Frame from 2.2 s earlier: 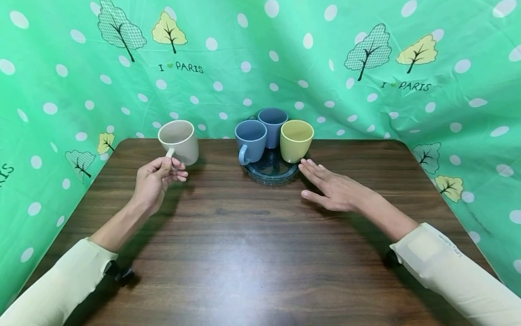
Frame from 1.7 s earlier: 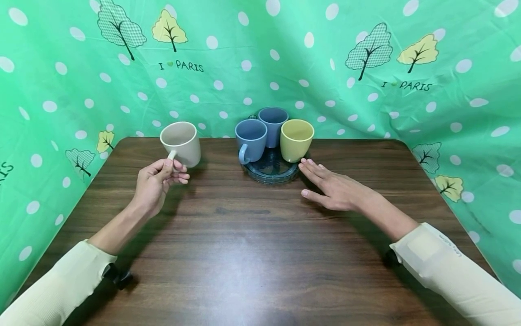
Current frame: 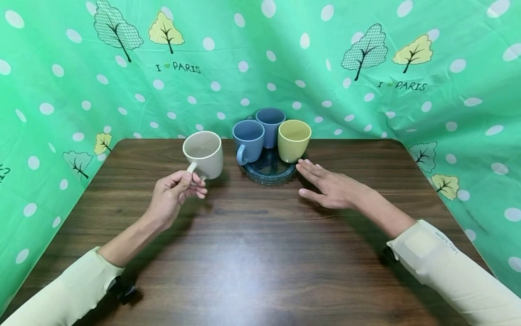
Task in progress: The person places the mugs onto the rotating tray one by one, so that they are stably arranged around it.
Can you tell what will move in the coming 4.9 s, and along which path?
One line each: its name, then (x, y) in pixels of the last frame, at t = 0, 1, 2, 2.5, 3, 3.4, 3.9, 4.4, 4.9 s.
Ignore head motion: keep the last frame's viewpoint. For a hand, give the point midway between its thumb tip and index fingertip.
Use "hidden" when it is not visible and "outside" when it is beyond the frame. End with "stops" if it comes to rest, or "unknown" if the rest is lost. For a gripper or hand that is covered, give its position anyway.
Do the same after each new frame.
beige mug: (204, 155) (207, 156) (216, 159) (221, 160) (227, 160) (231, 161) (239, 161) (245, 161) (250, 161)
left hand: (201, 178) (204, 180) (211, 184) (215, 186) (220, 185) (224, 186) (232, 187) (239, 187) (245, 187)

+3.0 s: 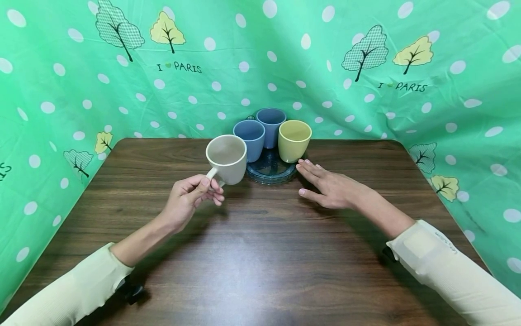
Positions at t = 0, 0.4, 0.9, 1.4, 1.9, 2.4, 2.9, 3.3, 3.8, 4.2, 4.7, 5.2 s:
beige mug: (227, 159) (232, 160) (239, 161) (245, 161) (250, 161) (257, 161) (261, 160) (264, 159) (267, 159) (270, 156) stops
left hand: (221, 185) (225, 185) (233, 187) (240, 187) (245, 187) (252, 186) (256, 185) (260, 183) (264, 182) (268, 179) (272, 175) (273, 175)

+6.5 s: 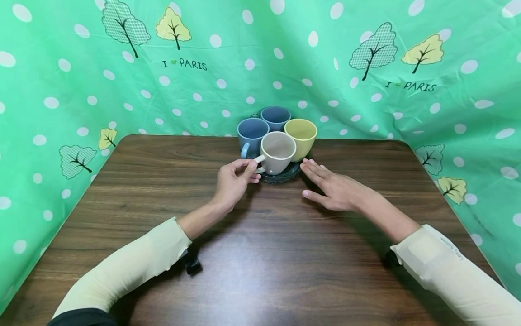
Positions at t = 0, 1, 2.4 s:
left hand: (265, 162) (253, 168) (248, 169)

